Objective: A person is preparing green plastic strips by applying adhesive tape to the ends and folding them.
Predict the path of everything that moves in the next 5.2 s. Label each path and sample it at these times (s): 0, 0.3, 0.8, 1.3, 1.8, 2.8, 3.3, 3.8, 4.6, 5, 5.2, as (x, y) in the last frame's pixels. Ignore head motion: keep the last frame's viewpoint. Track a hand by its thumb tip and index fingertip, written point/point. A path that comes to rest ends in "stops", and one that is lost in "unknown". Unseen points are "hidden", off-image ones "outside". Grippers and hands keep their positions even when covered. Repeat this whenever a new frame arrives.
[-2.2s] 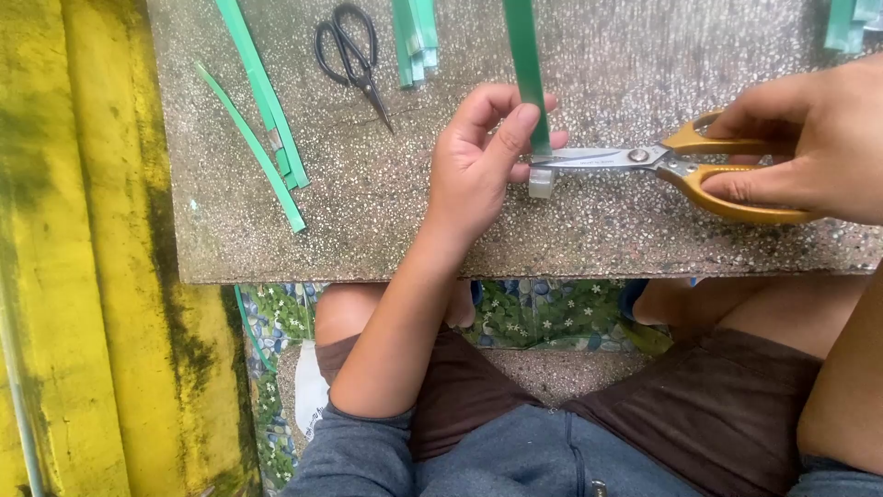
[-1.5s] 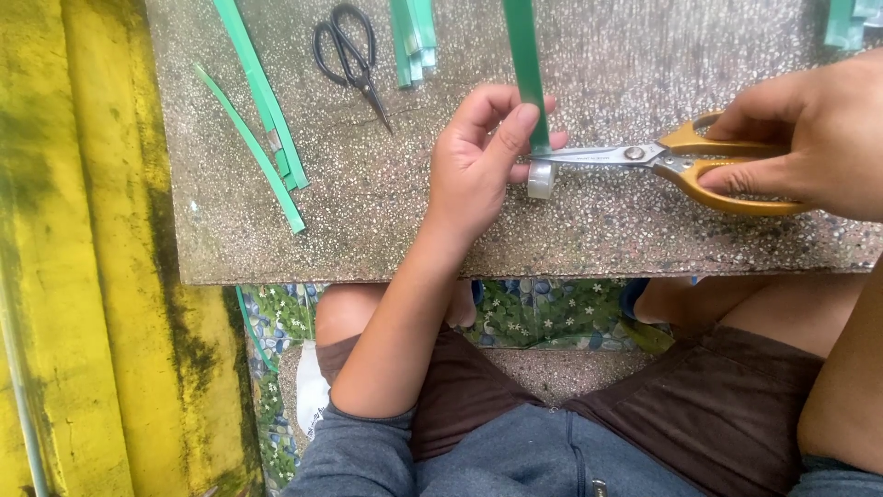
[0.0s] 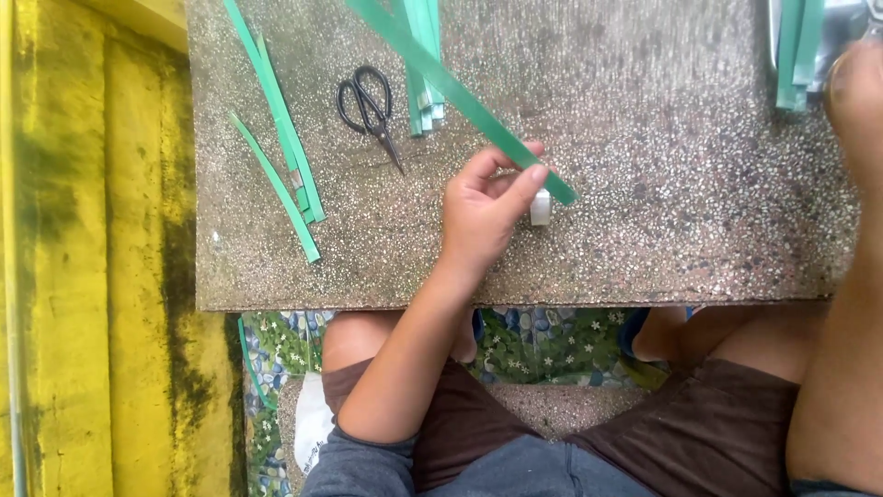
green plastic strip: (441, 80) (505, 68) (633, 64) (673, 74) (658, 109) (542, 88) (572, 86) (549, 90) (581, 81) (564, 87) (558, 87)
small roll of clear tape: (539, 207) (532, 204) (520, 198) (495, 164) stops
left hand: (542, 172)/(537, 162) (570, 195)/(558, 203) (559, 196)/(550, 191) (559, 188)/(567, 182) (585, 244)/(604, 236) (525, 167)/(539, 157) (562, 208)/(556, 161) (562, 215)/(556, 168) (548, 187)/(558, 174) (553, 193)/(559, 183) (553, 194)/(555, 183)
right hand: (824, 45)/(839, 31) (599, 163)/(588, 138) (611, 144)/(617, 152) (626, 153)/(618, 144) (613, 213)/(594, 207) (549, 196)/(546, 199) (566, 179)/(563, 182) (561, 185)/(560, 187) (571, 164)/(573, 166) (567, 175)/(565, 172) (566, 175)/(565, 172)

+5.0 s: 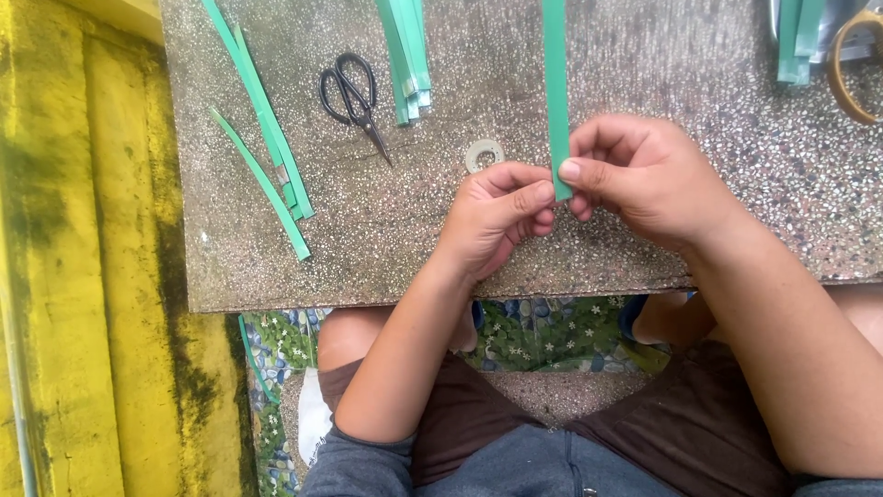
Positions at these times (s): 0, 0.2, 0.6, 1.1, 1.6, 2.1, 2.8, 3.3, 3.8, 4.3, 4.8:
green plastic strip: (556, 72) (550, 73) (547, 72) (546, 71) (556, 74) (534, 83) (530, 86) (540, 78) (546, 83) (513, 94) (511, 94)
left hand: (547, 186)/(553, 174) (548, 187)/(549, 175) (547, 187)/(547, 176) (551, 181)/(547, 166) (545, 181)/(546, 164) (545, 194)/(543, 179) (545, 188)/(543, 178) (552, 183)/(548, 161) (534, 173)/(542, 159) (545, 185)/(549, 176) (542, 179)/(540, 174)
right hand: (561, 167)/(559, 164) (560, 168)/(558, 164) (556, 173)/(566, 176) (557, 169)/(570, 175) (560, 169)/(560, 175) (557, 192)/(559, 193) (556, 192)/(563, 197) (564, 175)/(572, 181) (563, 174)/(565, 183) (558, 194)/(559, 201) (558, 192)/(567, 201)

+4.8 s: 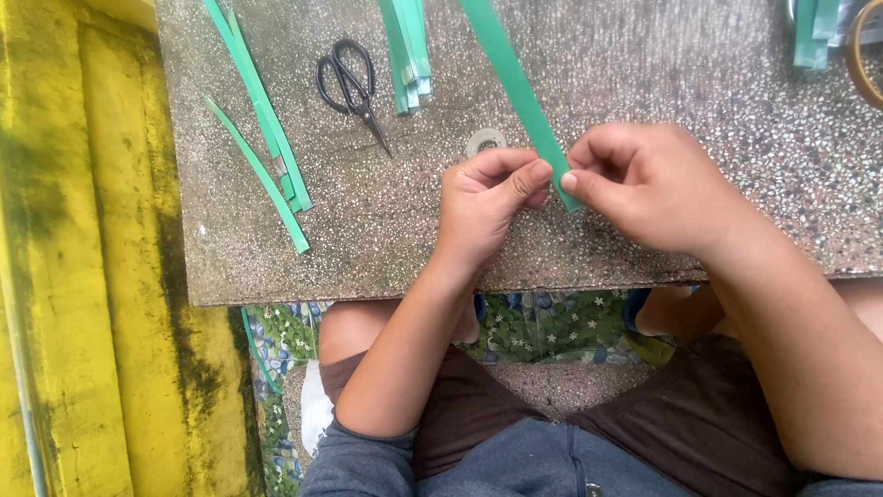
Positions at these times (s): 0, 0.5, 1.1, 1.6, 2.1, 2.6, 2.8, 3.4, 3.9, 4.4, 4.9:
green plastic strip: (513, 80) (486, 82) (484, 92) (468, 89) (451, 91) (504, 87) (494, 101) (482, 100) (493, 101) (499, 111) (487, 111)
right hand: (561, 182)/(571, 192) (557, 172)/(564, 175) (557, 173)/(563, 186) (555, 177)/(563, 184) (560, 169)/(570, 179) (560, 160)/(565, 170) (559, 172)/(563, 178) (557, 171)/(569, 177) (557, 166)/(564, 173) (556, 172)/(564, 187) (554, 174)/(560, 183)

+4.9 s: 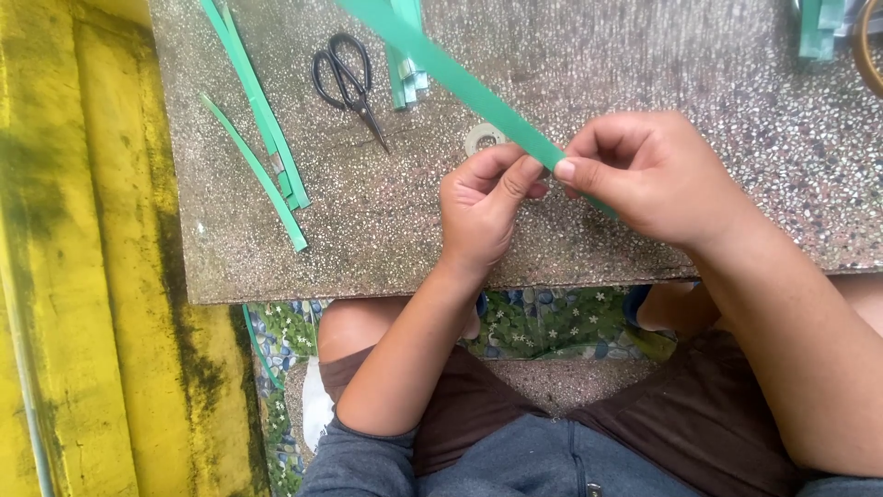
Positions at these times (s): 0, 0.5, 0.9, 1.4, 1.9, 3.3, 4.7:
green plastic strip: (486, 105) (467, 104) (495, 110) (481, 113) (477, 113) (527, 129) (531, 134)
left hand: (533, 163)/(537, 168) (519, 152)/(523, 156) (516, 158)/(528, 149) (510, 154)/(524, 139) (514, 156)/(528, 138) (545, 172)/(547, 162) (543, 169)/(546, 155)
right hand: (554, 170)/(561, 179) (551, 167)/(564, 174) (554, 175)/(566, 189) (548, 184)/(560, 200) (548, 184)/(564, 201) (557, 173)/(564, 182) (558, 171)/(562, 176)

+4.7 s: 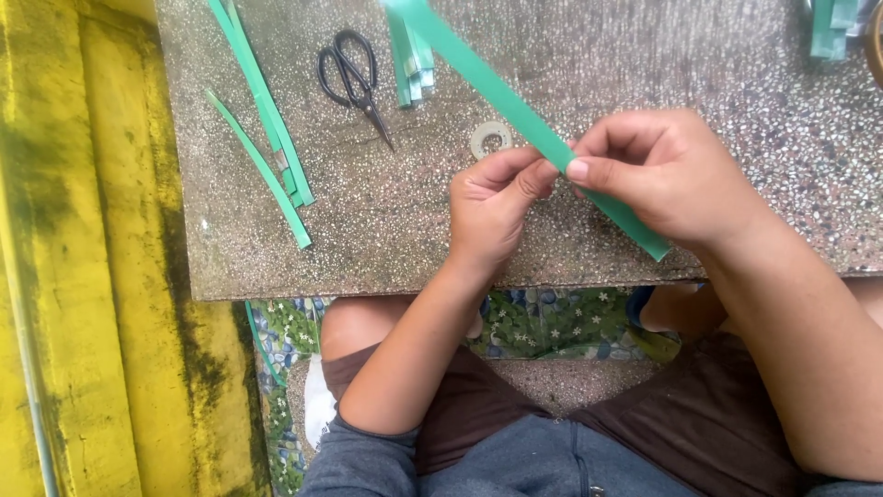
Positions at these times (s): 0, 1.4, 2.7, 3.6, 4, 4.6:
green plastic strip: (538, 134) (540, 136) (542, 140) (555, 143) (563, 154) (556, 151)
left hand: (550, 169)/(553, 155) (545, 161)/(549, 149) (535, 156)/(548, 142) (538, 159)/(549, 145) (541, 159)/(546, 158) (534, 150)/(539, 141)
right hand: (565, 171)/(569, 176) (562, 163)/(570, 171) (558, 167)/(565, 180) (566, 150)/(571, 161) (564, 160)/(574, 173) (565, 155)/(584, 163)

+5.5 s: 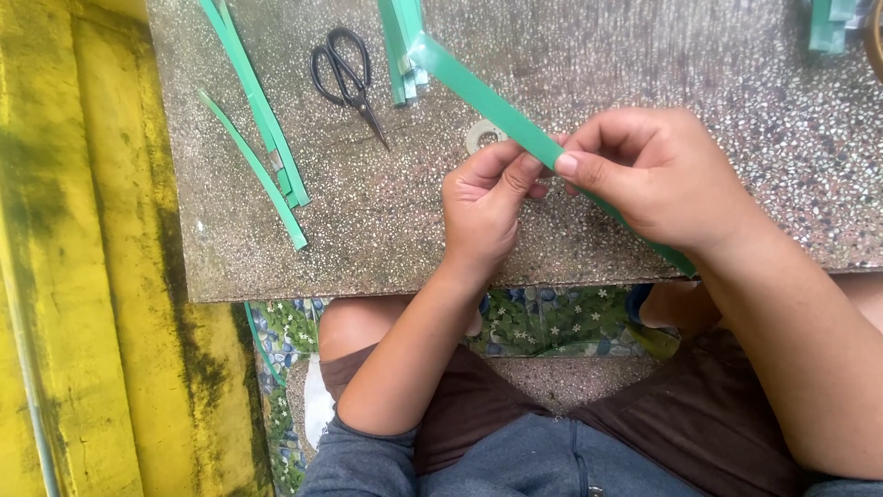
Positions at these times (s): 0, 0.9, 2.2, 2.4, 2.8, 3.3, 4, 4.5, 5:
green plastic strip: (563, 163) (567, 158) (579, 163) (586, 169) (593, 169) (589, 189) (595, 181) (598, 194) (600, 182)
right hand: (556, 165)/(563, 175) (563, 158)/(581, 164) (557, 157)/(575, 164) (563, 162)/(577, 160) (560, 153)/(565, 161) (553, 171)/(566, 188) (556, 160)/(567, 158) (557, 162)/(568, 176) (556, 157)/(572, 166)

